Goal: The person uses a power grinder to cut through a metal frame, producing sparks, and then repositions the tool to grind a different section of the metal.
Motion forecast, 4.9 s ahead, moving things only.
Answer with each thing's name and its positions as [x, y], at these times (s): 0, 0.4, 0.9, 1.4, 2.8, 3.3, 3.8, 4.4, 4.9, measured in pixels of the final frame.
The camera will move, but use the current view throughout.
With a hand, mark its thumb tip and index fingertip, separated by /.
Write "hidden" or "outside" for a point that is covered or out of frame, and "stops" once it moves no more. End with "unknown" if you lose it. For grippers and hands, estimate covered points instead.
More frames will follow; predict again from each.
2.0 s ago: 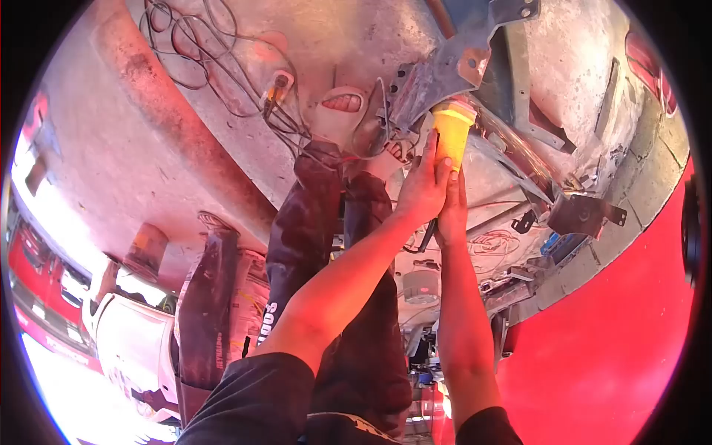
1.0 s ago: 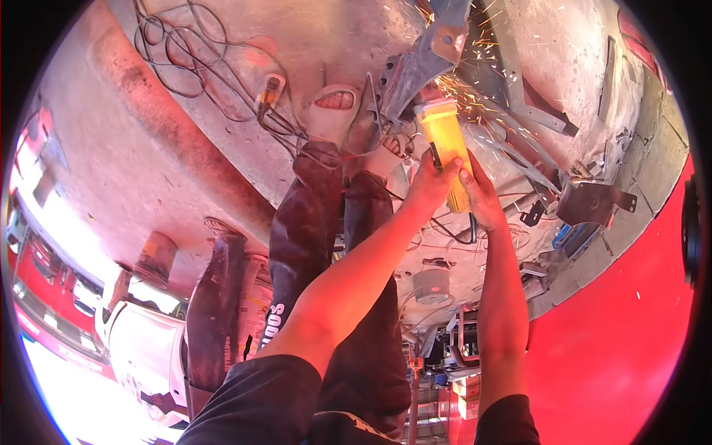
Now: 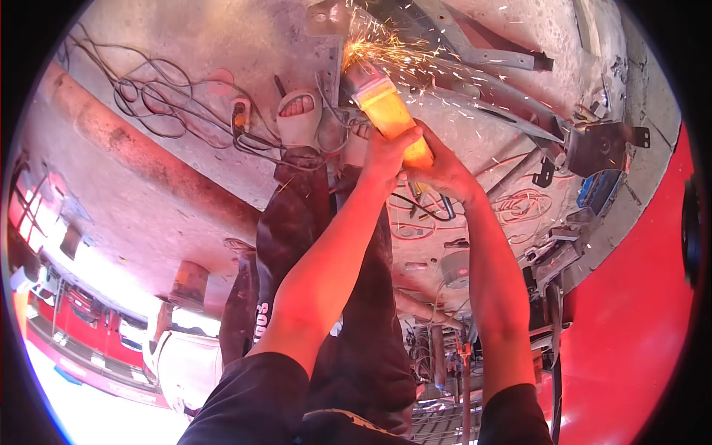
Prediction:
yellow angle grinder: [390, 117] [389, 102] [391, 115] [389, 99] [389, 113] [387, 109] stops
left hand: [419, 129]/[410, 119] [418, 115]/[407, 103] [421, 124]/[409, 112] [416, 110]/[395, 102] [411, 132]/[380, 116] [408, 127]/[377, 109] [402, 128]/[370, 108] stops
right hand: [402, 172]/[409, 121] [401, 158]/[410, 108] [410, 169]/[416, 113] [388, 154]/[396, 106] [372, 164]/[390, 131] [368, 158]/[387, 127] [363, 155]/[384, 125] stops

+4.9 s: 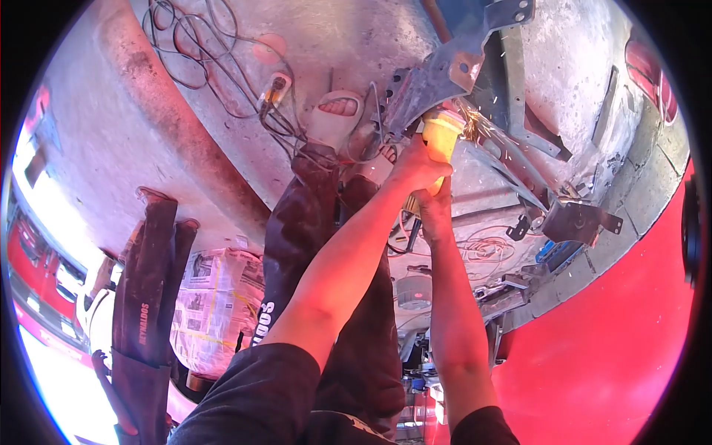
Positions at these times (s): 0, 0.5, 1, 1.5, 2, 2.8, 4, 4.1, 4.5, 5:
yellow angle grinder: [438, 148] [438, 149] [439, 147] [439, 149] [441, 150] [440, 148] [437, 155] [436, 152] [435, 165] [435, 157]
left hand: [449, 170]/[422, 141] [448, 170]/[420, 141] [450, 169]/[422, 145] [451, 172]/[424, 145] [449, 171]/[425, 145] [449, 171]/[423, 145] [448, 175]/[421, 139] [446, 177]/[420, 151] [441, 191]/[417, 163] [445, 178]/[420, 153]
right hand: [412, 185]/[432, 161] [412, 183]/[432, 161] [413, 182]/[431, 160] [417, 188]/[432, 162] [422, 182]/[435, 160] [420, 183]/[432, 161] [419, 194]/[431, 169] [412, 191]/[428, 170] [406, 202]/[425, 180] [414, 191]/[432, 169]

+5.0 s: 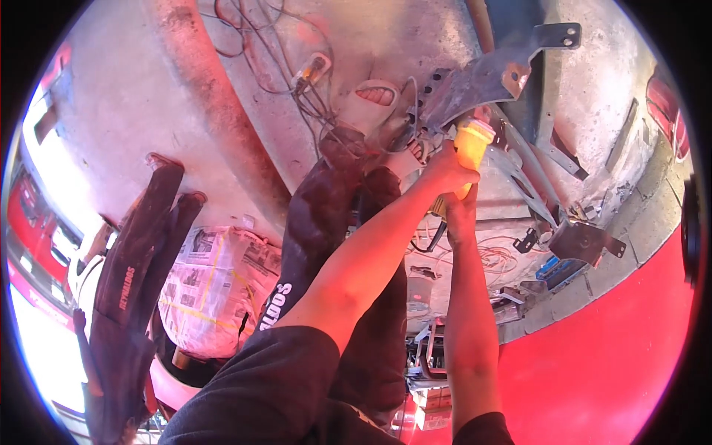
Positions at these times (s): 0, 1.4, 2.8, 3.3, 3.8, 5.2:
yellow angle grinder: [467, 157] [466, 155] [454, 162] [463, 157] stops
left hand: [474, 178]/[452, 152] [473, 181]/[468, 165] [466, 177]/[462, 165] [469, 168]/[465, 157] [465, 171]/[459, 159] [467, 166]/[458, 147]
right hand: [444, 186]/[462, 168] [438, 193]/[464, 173] [421, 183]/[443, 169] [429, 179]/[443, 165] [424, 180]/[448, 168] [422, 181]/[439, 167]

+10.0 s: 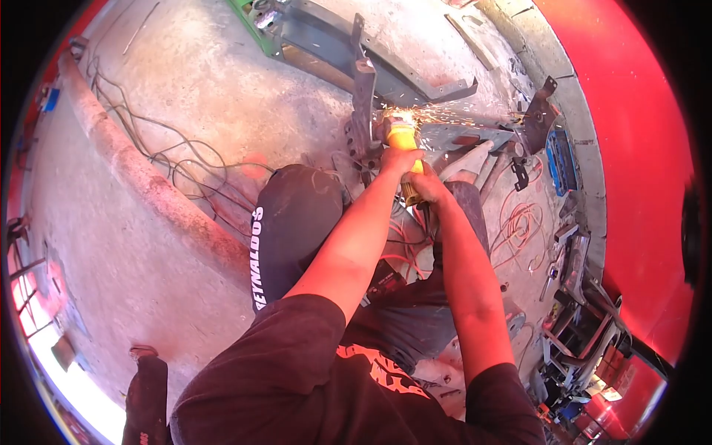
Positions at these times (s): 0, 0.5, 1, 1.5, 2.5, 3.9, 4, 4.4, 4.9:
left hand: [421, 153]/[404, 155] [421, 150]/[407, 154] [417, 144]/[412, 153] [414, 147]/[405, 157] [413, 147]/[399, 156] [409, 137]/[400, 147] [412, 139]/[401, 149] [417, 147]/[405, 156] [418, 139]/[404, 152]

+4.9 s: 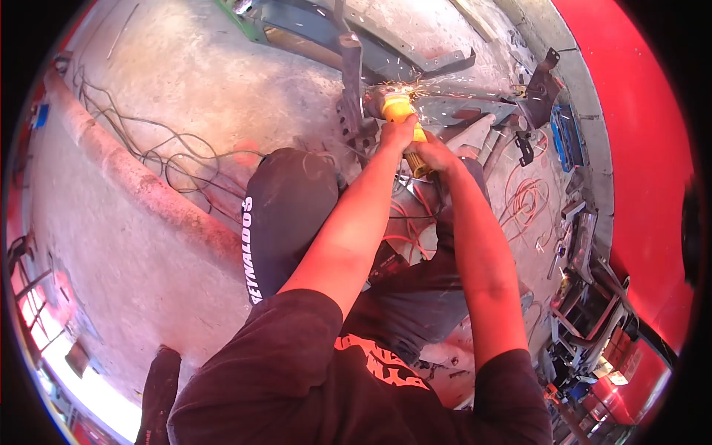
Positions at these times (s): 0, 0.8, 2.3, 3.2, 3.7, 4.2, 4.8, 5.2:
yellow angle grinder: [403, 119] [395, 121] [398, 126] [393, 114] [391, 112] [392, 112] [400, 106] [391, 107]
left hand: [414, 114]/[401, 128] [406, 115]/[396, 124] [410, 120]/[403, 130] [403, 108]/[394, 120] [400, 105]/[391, 115] [402, 106]/[389, 120] [411, 95]/[404, 107] [400, 98]/[392, 111]
right hand: [401, 147]/[400, 132] [398, 148]/[395, 136] [400, 155]/[398, 143] [397, 139]/[394, 127] [397, 136]/[393, 125] [396, 138]/[394, 127] [406, 129]/[404, 121] [398, 130]/[399, 119]

